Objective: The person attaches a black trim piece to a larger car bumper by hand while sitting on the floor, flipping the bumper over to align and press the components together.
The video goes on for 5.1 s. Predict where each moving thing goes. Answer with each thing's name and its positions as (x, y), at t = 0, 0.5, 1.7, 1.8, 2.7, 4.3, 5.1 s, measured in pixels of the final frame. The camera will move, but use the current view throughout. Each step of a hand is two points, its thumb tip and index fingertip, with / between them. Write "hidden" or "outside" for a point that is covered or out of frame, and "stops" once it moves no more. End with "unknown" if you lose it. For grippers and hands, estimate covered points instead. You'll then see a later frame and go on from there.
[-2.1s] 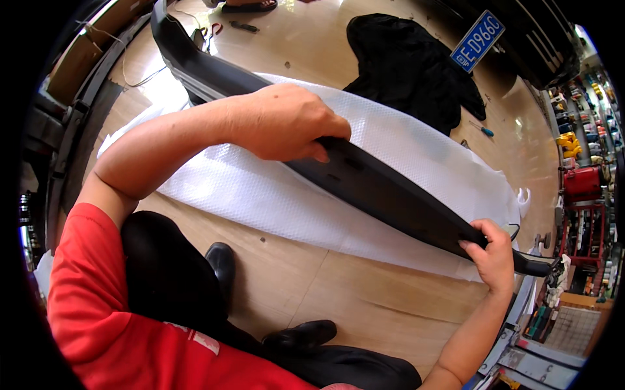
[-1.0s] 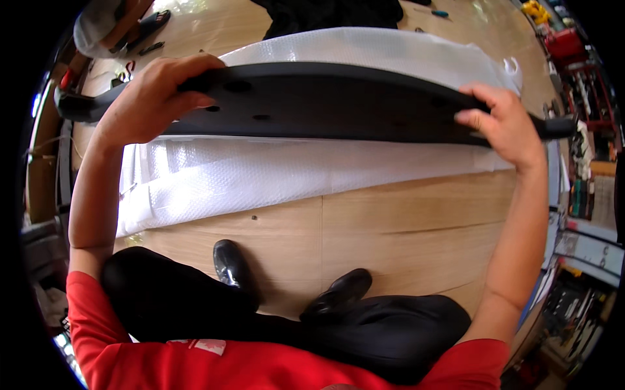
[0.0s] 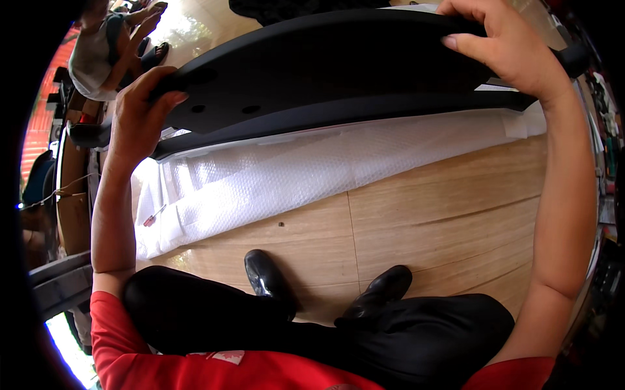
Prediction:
black and silver car bumper guard: (317, 78) (308, 87) (319, 164) (319, 162) (299, 142) (224, 13) (249, 27)
left hand: (174, 95)/(173, 73) (182, 112)/(179, 89) (219, 221)/(250, 189) (219, 220)/(248, 187) (221, 199)/(235, 168) unknown
right hand: (453, 45)/(442, 24) (442, 54)/(440, 35) (461, 224)/(433, 144) (461, 222)/(433, 144) (468, 194)/(446, 136) unknown

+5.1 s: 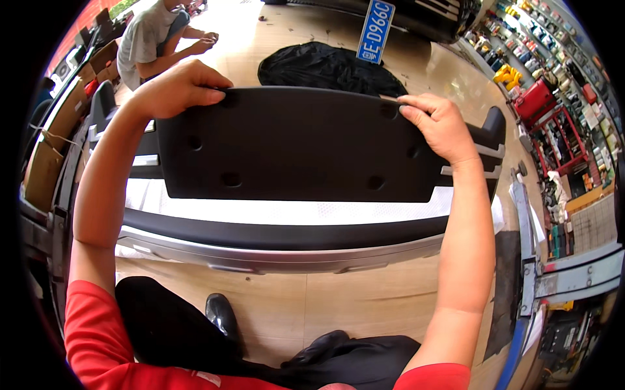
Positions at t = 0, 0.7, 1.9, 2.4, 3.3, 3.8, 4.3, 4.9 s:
black and silver car bumper guard: (303, 166) (304, 156) (305, 152) stops
left hand: (219, 97)/(228, 90) (229, 94)/(230, 89) (238, 93)/(247, 86) (245, 84)/(247, 83) (242, 83)/(242, 82) stops
right hand: (403, 110)/(402, 101) (399, 109)/(402, 99) (412, 111)/(413, 98) (409, 110)/(414, 92) (411, 117)/(421, 93) (435, 129)/(441, 107) (402, 145)/(429, 117) (349, 184)/(381, 135)

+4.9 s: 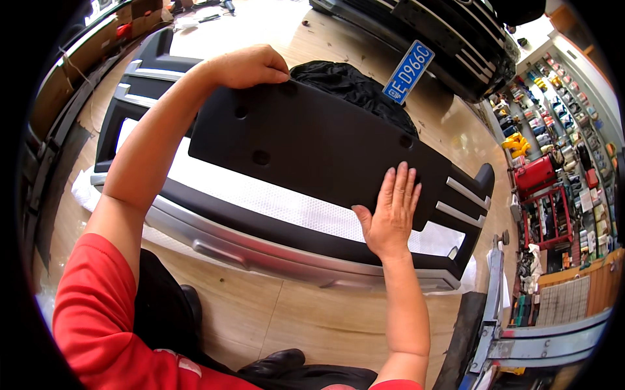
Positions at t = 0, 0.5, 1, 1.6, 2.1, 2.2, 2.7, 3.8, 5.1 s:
left hand: (283, 78)/(283, 77) (283, 78)/(282, 77) (284, 78)/(283, 78) (286, 78)/(286, 77) (295, 54)/(297, 64) (295, 45)/(299, 61) (292, 42)/(295, 59) (289, 47)/(291, 58) (285, 46)/(288, 57)
right hand: (352, 205)/(394, 169) (373, 210)/(405, 175) (388, 200)/(416, 179) (393, 197)/(418, 179) stops

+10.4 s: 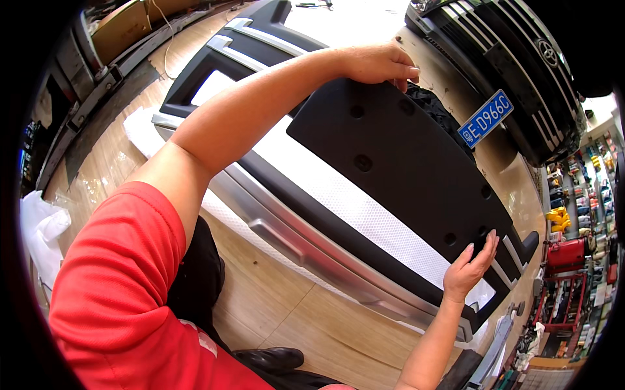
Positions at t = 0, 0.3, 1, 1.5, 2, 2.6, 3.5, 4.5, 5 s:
left hand: (420, 74)/(413, 82) (419, 75)/(413, 80) (417, 73)/(413, 80) (408, 90)/(414, 83) (409, 87)/(415, 84) (403, 79)/(410, 78) stops

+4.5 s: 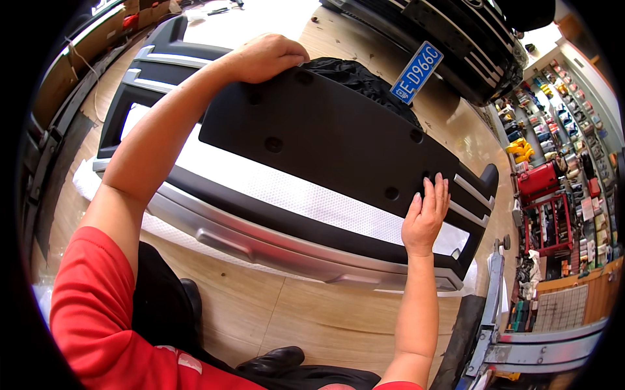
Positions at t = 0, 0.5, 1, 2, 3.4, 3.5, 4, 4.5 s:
left hand: (299, 58)/(303, 57) (300, 56)/(305, 55) (302, 47)/(309, 50) stops

